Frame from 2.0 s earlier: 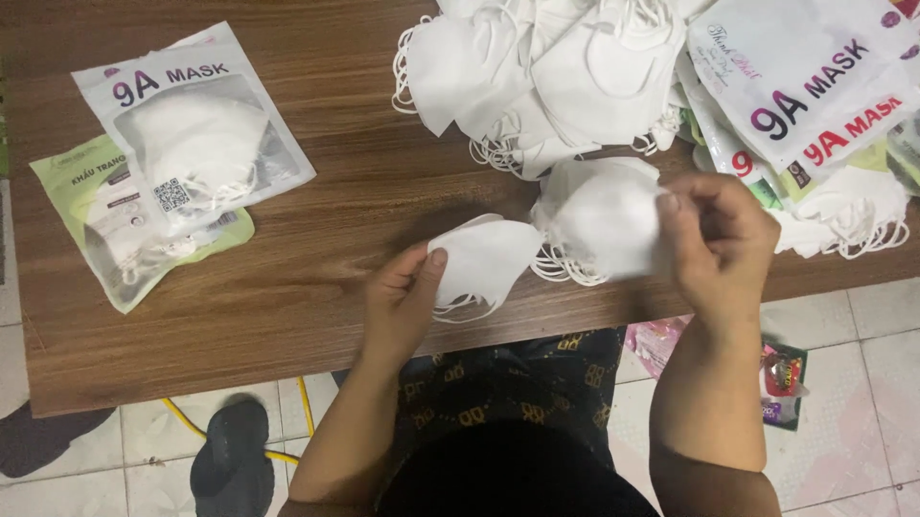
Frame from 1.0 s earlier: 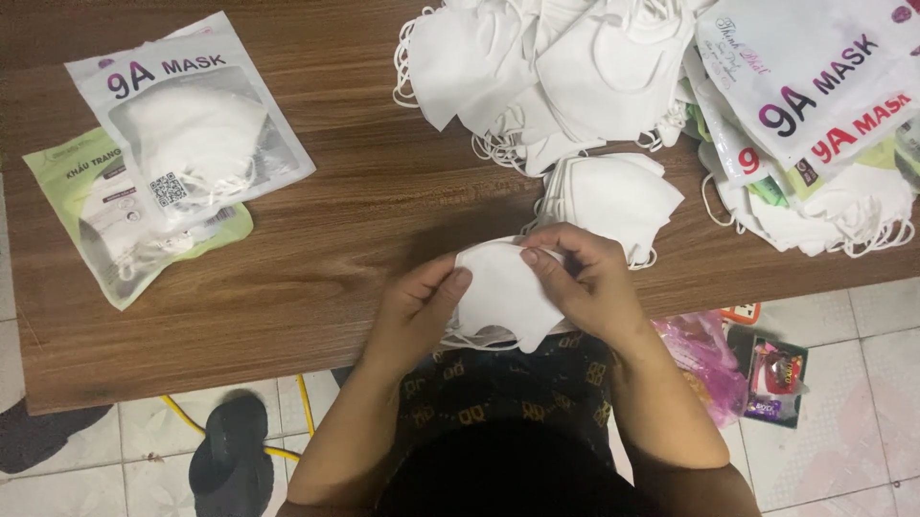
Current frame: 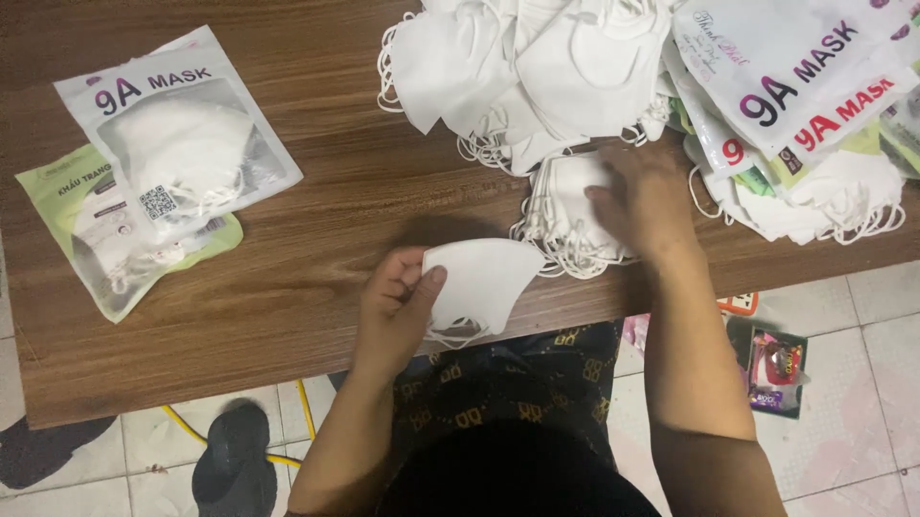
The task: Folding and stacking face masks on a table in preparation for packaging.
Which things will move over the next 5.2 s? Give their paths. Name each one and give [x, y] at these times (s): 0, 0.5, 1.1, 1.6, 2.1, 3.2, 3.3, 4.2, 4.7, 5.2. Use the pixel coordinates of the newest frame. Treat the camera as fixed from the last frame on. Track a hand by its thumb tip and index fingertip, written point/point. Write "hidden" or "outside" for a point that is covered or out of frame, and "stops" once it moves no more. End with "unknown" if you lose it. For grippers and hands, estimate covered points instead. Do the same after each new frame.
white face mask: [589, 201] [590, 199] [602, 218] [493, 318] [493, 313] hidden hidden hidden hidden hidden
white face mask: hidden hidden hidden [594, 205] [594, 205] [594, 205] [585, 205] [514, 310] [489, 313] [485, 307]
left hand: [440, 269]/[442, 255] [442, 269]/[444, 258] [439, 269]/[445, 252] [448, 272]/[459, 254] [448, 278]/[462, 260] [446, 276]/[449, 256] [445, 276]/[451, 256] [453, 274]/[458, 254] [445, 279]/[460, 262] [456, 285]/[461, 259]
right hand: [592, 198]/[599, 157] [593, 191]/[600, 154] [643, 182]/[656, 178] [503, 270]/[504, 253] [505, 262]/[506, 249] [581, 194]/[600, 152] [578, 193]/[597, 157] [522, 264]/[525, 250] [503, 265]/[504, 252] [503, 268]/[508, 257]

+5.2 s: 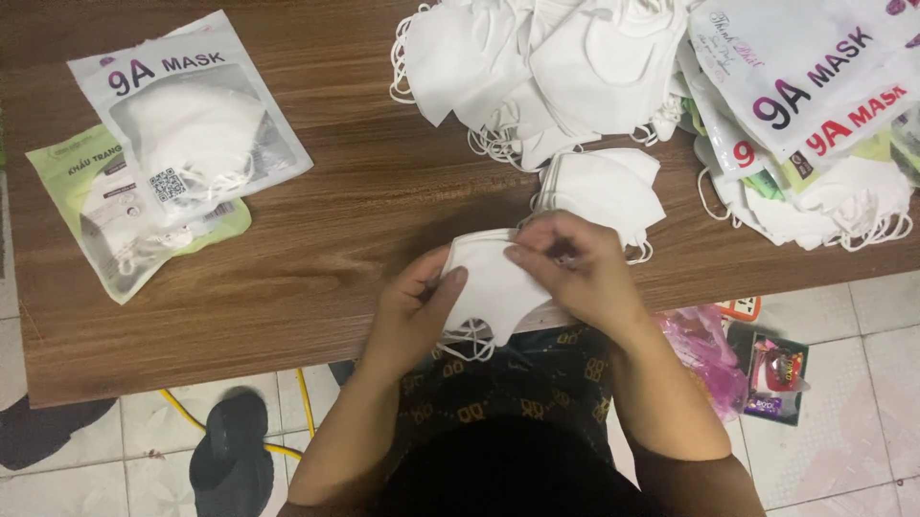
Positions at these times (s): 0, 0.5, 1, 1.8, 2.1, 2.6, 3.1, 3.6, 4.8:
stack of white face masks: [492, 280] [492, 276] [470, 270] [475, 272] [472, 273] [468, 268] [477, 286] [468, 274] [476, 283]
white face mask: [605, 192] [605, 192] [605, 192] [595, 196] [596, 202] [509, 303] [488, 300] hidden hidden
white face mask: hidden hidden hidden hidden hidden [598, 200] [598, 200] [598, 200] [486, 298]
left hand: [462, 273]/[466, 248] [453, 266]/[457, 242] [430, 263]/[433, 238] [437, 262]/[441, 241] [436, 262]/[438, 242] [446, 267]/[453, 249] [440, 272]/[456, 254] [427, 266]/[426, 244] [439, 266]/[448, 244]

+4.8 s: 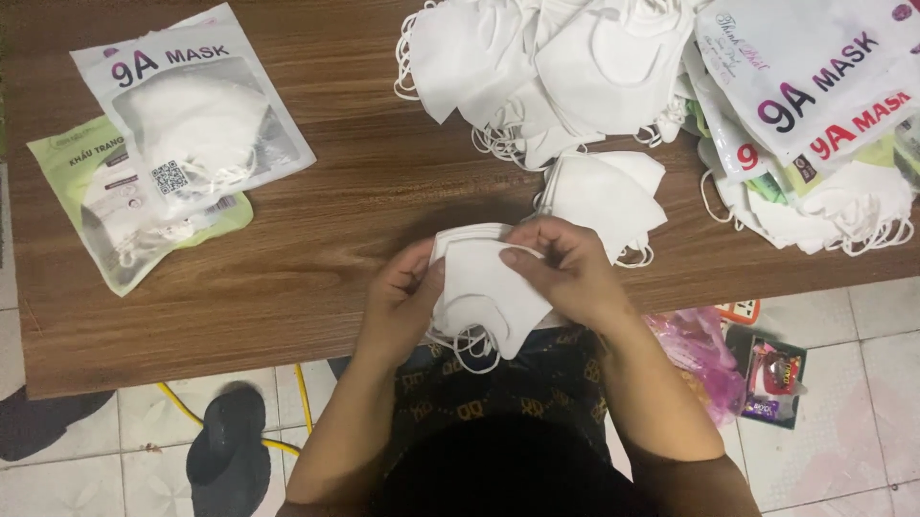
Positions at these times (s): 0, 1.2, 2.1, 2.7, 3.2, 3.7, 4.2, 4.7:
stack of white face masks: [482, 277] [478, 266] [480, 270] [476, 269] [470, 261] [475, 280] [478, 279] [486, 294]
white face mask: [607, 198] [607, 198] [587, 196] [597, 199] [492, 302] [484, 296] [480, 288] hidden
left hand: [445, 260]/[454, 238] [442, 260]/[435, 234] [449, 262]/[444, 239] [442, 259]/[439, 237] [449, 262]/[451, 237] [443, 264]/[453, 242] [459, 274]/[455, 243] [458, 284]/[478, 263]
right hand: [503, 256]/[502, 243] [592, 202]/[625, 160] [596, 201]/[620, 171] [621, 192]/[635, 174] [499, 283]/[503, 267] [489, 273]/[491, 254] [488, 270]/[500, 226] [503, 266]/[504, 239]

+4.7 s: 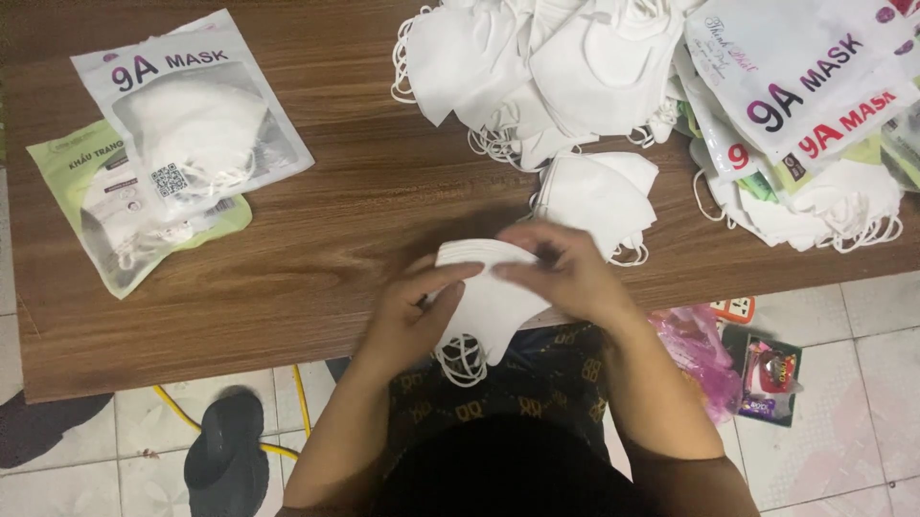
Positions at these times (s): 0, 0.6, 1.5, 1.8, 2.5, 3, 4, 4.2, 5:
stack of white face masks: [486, 294] [474, 271] [470, 270] [467, 278] [466, 276] [458, 271] [471, 277] [475, 277] [463, 277]
white face mask: [599, 198] [586, 198] [491, 298] hidden hidden hidden hidden hidden hidden
white face mask: hidden hidden [596, 192] [596, 192] [583, 198] [593, 203] [487, 289] [488, 291] hidden
left hand: [458, 284]/[477, 263] [442, 270]/[453, 246] [454, 271]/[458, 259] [433, 266]/[438, 259] [429, 266]/[432, 261] [420, 255]/[425, 250] [444, 267]/[457, 257] [453, 273]/[461, 263] [428, 259]/[436, 249]
right hand: [501, 266]/[503, 240] [591, 199]/[622, 160] [502, 263]/[500, 247] [548, 220]/[557, 202] [587, 212]/[608, 175] [600, 214]/[626, 177] [488, 286]/[493, 256] [487, 289]/[492, 259] [583, 213]/[614, 165]

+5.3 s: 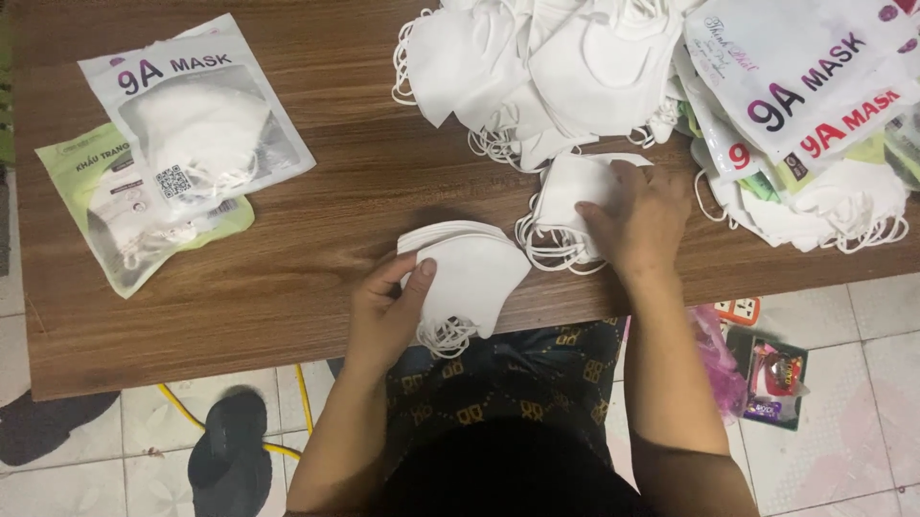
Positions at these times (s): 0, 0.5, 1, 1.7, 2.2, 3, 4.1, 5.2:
stack of white face masks: [463, 274] [462, 277] [449, 265] [472, 270] [463, 268] [464, 275] [509, 333] [449, 249]
white face mask: [578, 198] [584, 207] [546, 276] [470, 266] hidden hidden hidden hidden
white face mask: hidden hidden [588, 190] [588, 190] [588, 190] [591, 211] [537, 408] hidden
left hand: [426, 260]/[434, 251] [421, 265]/[428, 254] [427, 254]/[429, 246] [437, 247]/[456, 249] [432, 250]/[436, 245] [428, 260]/[434, 251] [490, 317]/[492, 302] [412, 214]/[420, 206]
right hand: [583, 210]/[616, 167] [612, 183]/[620, 176] [565, 233]/[567, 219] [509, 240]/[507, 233] [583, 207]/[602, 181] [624, 200]/[617, 186] [548, 291]/[537, 285] [583, 198]/[591, 159]

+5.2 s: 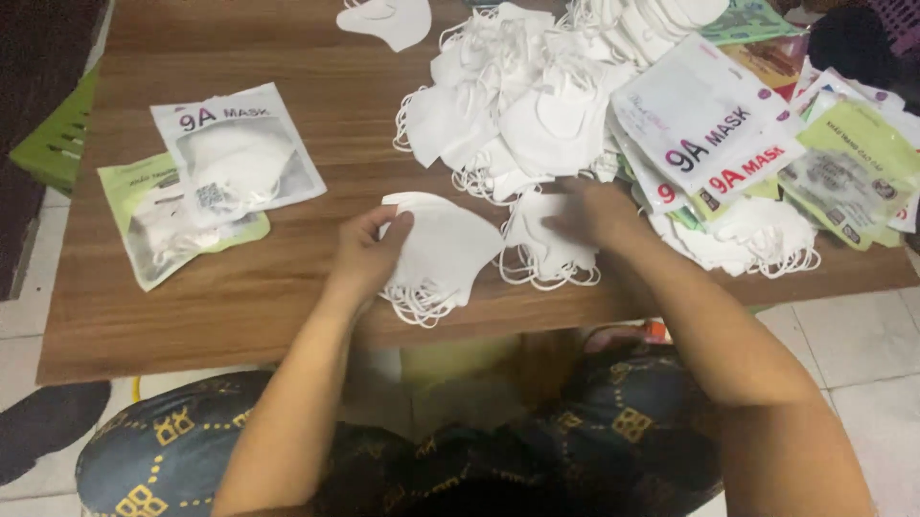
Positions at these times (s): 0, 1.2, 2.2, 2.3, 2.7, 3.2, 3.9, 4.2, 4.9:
stack of white face masks: [438, 250] [469, 211] [463, 190] [463, 191] [467, 194] [474, 202] [491, 219] stops
white face mask: [552, 233] [552, 233] [552, 233] [552, 233] [561, 227] [582, 212] [523, 245] [518, 251] [497, 238]
left hand: [408, 217]/[415, 213] [447, 177]/[450, 180] [422, 163]/[433, 163] [422, 163]/[434, 162] [426, 166]/[439, 166] [442, 174]/[452, 172] [462, 194]/[475, 188] [466, 199]/[481, 194] [476, 202]/[478, 182]
right hand: [553, 216]/[558, 187] [560, 183]/[555, 176] [565, 199]/[569, 181] [572, 196]/[571, 183] [572, 200]/[570, 190] [587, 169]/[581, 165] [520, 200]/[518, 200] [517, 206]/[514, 204] [496, 223]/[499, 185]

